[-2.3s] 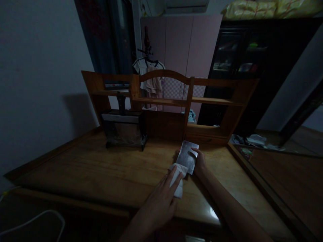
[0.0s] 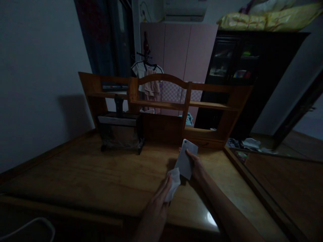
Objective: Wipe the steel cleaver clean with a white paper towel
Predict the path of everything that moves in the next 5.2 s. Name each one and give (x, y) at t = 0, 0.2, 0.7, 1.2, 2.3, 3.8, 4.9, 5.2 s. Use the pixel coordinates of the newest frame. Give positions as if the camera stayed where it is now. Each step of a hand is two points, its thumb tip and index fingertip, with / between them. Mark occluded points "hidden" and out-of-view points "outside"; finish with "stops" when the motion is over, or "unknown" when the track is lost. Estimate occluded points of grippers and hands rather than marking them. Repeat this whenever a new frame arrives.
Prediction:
white paper towel: (172, 184) (170, 193) (165, 200) (153, 198) (175, 182) (174, 179) (171, 189) (170, 192)
left hand: (166, 198)/(172, 178) (161, 212)/(169, 186) (154, 224)/(163, 196) (146, 200)/(152, 182) (164, 197)/(177, 174) (165, 191)/(177, 173) (159, 204)/(174, 182) (157, 207)/(172, 185)

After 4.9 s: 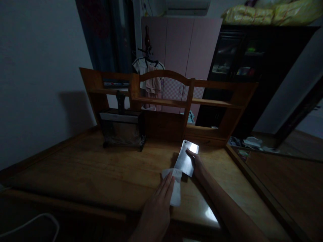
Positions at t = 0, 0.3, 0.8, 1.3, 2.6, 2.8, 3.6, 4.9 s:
white paper towel: (173, 186) (172, 188) (172, 188) (172, 188) (170, 194) (174, 185) (176, 179) (176, 179)
left hand: (161, 200)/(175, 178) (159, 203)/(174, 182) (158, 203)/(173, 182) (158, 203)/(173, 182) (157, 211)/(173, 188) (163, 199)/(176, 179) (167, 194)/(179, 174) (167, 193)/(178, 174)

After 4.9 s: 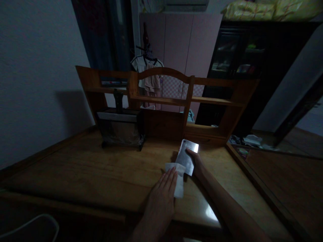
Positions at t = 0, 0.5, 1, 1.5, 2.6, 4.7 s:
steel cleaver with black handle: (185, 163) (183, 164) (183, 164) (187, 160) (182, 139) (119, 78)
white paper towel: (176, 179) (170, 194) (147, 183) (147, 186) stops
left hand: (167, 193)/(178, 174) (159, 214)/(173, 190) (157, 188)/(157, 173) (175, 192)/(172, 171) (180, 135)/(176, 127) (109, 49)/(99, 40)
right hand: (186, 150)/(181, 150) (187, 150)/(182, 149) (186, 149)/(182, 148) (191, 145)/(186, 142) (192, 145)/(189, 143) (184, 152)/(177, 155)

